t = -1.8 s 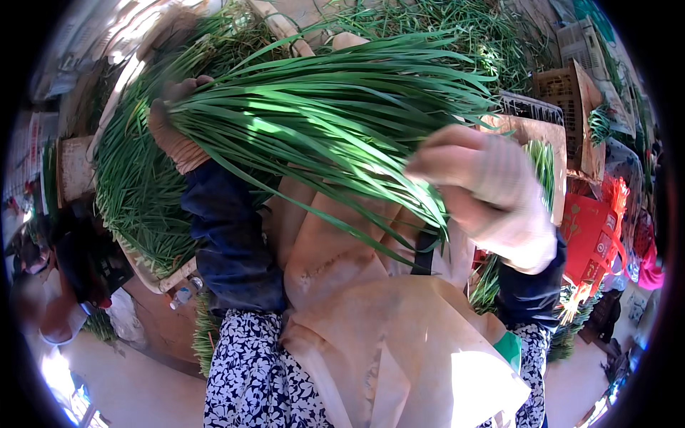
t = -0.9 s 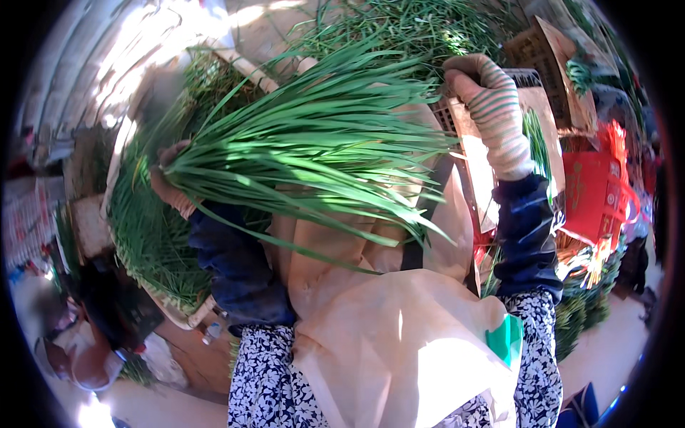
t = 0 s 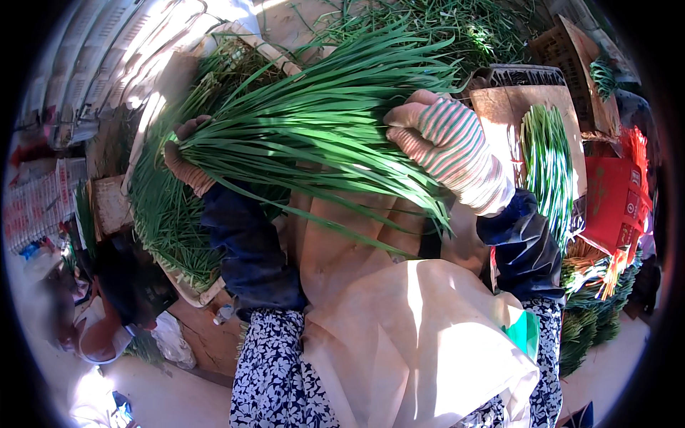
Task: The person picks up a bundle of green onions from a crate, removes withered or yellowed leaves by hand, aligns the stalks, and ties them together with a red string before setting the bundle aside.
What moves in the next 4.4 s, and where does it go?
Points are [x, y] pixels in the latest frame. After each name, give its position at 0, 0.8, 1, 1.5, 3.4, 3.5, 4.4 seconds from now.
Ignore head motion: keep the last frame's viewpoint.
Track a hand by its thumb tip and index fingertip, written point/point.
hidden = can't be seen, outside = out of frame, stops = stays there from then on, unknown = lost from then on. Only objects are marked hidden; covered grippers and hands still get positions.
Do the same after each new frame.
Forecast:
bunch of trimmed green onions: [316, 128] [244, 120] [90, 84] [338, 77] [344, 121] [344, 122] outside
left hand: [165, 145]/[186, 130] [73, 148]/[92, 125] unknown
right hand: [393, 134]/[392, 124] [520, 93]/[498, 85] [446, 55]/[457, 2] [540, 88]/[484, 58] [328, 117]/[314, 95] [327, 117]/[316, 97] [363, 153]/outside

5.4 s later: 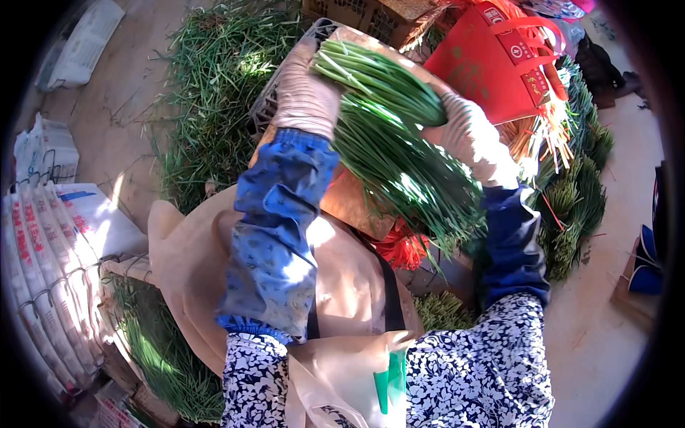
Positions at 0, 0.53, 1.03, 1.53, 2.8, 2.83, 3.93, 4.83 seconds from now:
bunch of trimmed green onions: [396, 98] [389, 132] [410, 145] [406, 155] [397, 185] [391, 188] [280, 270] [280, 270]
left hand: [315, 36]/[328, 39] [400, 73]/[395, 47] [394, 97]/[389, 71] [393, 101]/[387, 96] [376, 147]/[373, 133] [366, 154]/[363, 137] [134, 299]/[121, 298] [124, 316]/[107, 313]
right hand: [424, 125]/[422, 92] [409, 142]/[409, 110] [416, 102]/[424, 83] [398, 97]/[393, 87] [417, 134]/[421, 101] [415, 132]/[418, 99] [401, 103]/[388, 72] [257, 180]/[248, 147]

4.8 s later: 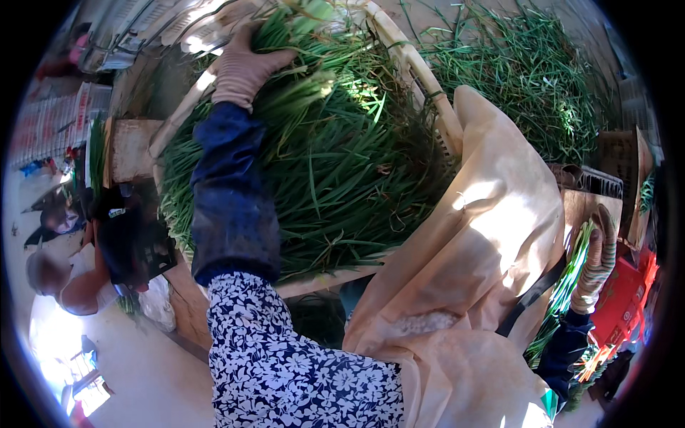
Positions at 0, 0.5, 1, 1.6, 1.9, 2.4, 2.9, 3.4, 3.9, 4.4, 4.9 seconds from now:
bunch of green onions with yellowed leaves: [287, 43] [224, 44] [274, 73] [221, 66] [424, 4] [541, 60] [523, 167] [549, 261] [535, 235] [536, 233] [513, 126]
left hand: [293, 54]/[265, 24] [239, 85]/[200, 49] [289, 109]/[260, 59] [342, 117]/[320, 62] [305, 99]/[299, 68] [303, 43]/[293, 21] unknown
right hand: [596, 231]/[602, 210] [343, 146]/[365, 33] [254, 44]/[257, 39] [447, 47]/[435, 26] [629, 132]/[619, 114] unknown

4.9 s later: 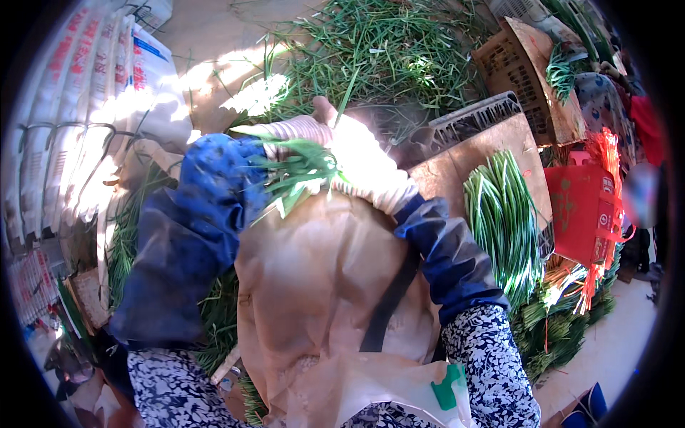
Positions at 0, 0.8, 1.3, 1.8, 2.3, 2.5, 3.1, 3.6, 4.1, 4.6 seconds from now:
bunch of green onions with yellowed leaves: [305, 160] [372, 5] outside [378, 37] [394, 47] [358, 159] [220, 123] [222, 154] [218, 158] [225, 154]
left hand: [346, 140]/[348, 147] [157, 260]/[167, 221] [186, 312]/[202, 254] [254, 319]/[274, 260] [341, 159]/[423, 184] [311, 138]/[385, 138] [225, 94]/[237, 93] [215, 111]/[234, 105] [208, 110]/[226, 103] [208, 107]/[218, 115]
right hand: [311, 132]/[310, 123] outside/[340, 2] outside [367, 9]/[367, 4] [391, 23]/[384, 13] [369, 167]/[358, 140] [326, 71]/[321, 53] [334, 132]/[340, 123] [325, 134]/[331, 127] [323, 90]/[326, 91]

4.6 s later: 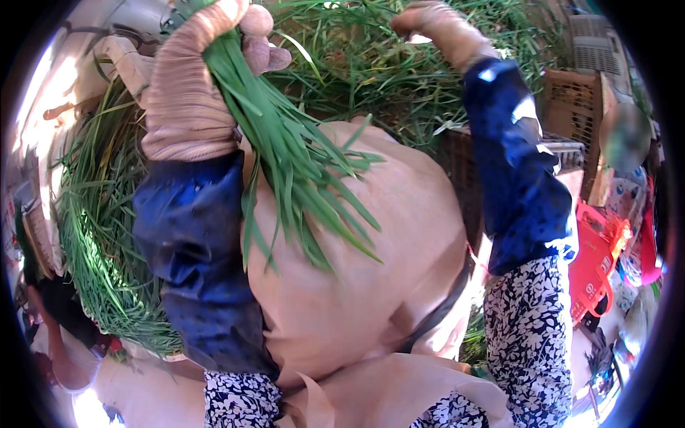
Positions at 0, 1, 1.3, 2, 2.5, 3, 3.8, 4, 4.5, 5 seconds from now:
bunch of green onions with yellowed leaves: [241, 86] [451, 67] [409, 54] [424, 104] [381, 98] [363, 63] [336, 76] [302, 74] [371, 85] [554, 336]
few loose green onion stalks: hidden [539, 41] [526, 40] [535, 58] [631, 246] [580, 302] [524, 257] hidden hidden hidden
left hand: outside/[247, 9] [517, 93]/[503, 85] [476, 73]/[465, 55] [497, 68]/[464, 70] [472, 53]/[444, 33] [424, 26]/[406, 6] [421, 10]/[388, 1] outside [441, 7]/[417, 4] [482, 383]/[475, 360]

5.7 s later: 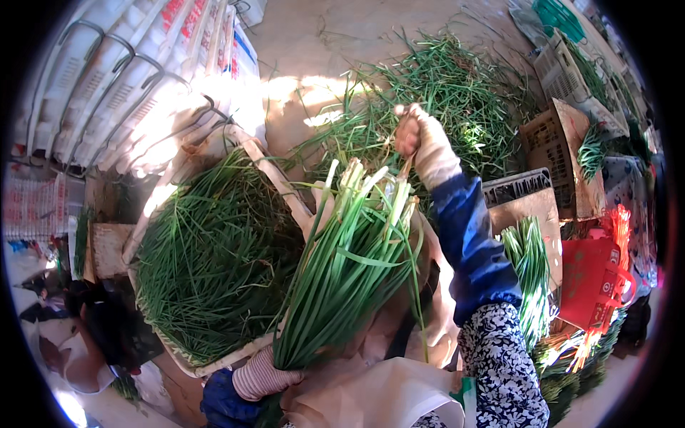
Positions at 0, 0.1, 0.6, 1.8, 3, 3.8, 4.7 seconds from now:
bunch of green onions with yellowed leaves: [342, 262] [343, 267] [352, 274] [337, 264] [352, 268] [348, 272] [346, 272]
left hand: [310, 375]/[318, 344] [309, 372]/[317, 346] [305, 370]/[306, 337] [309, 382]/[311, 331] [329, 377]/[333, 335] [327, 379]/[332, 324] [318, 383]/[323, 337]
right hand: [411, 108]/[398, 115] [437, 91]/[430, 95] [337, 205]/[324, 187] [479, 68]/[476, 71] [411, 107]/[421, 90] [425, 122]/[432, 99] [378, 215]/[383, 200]

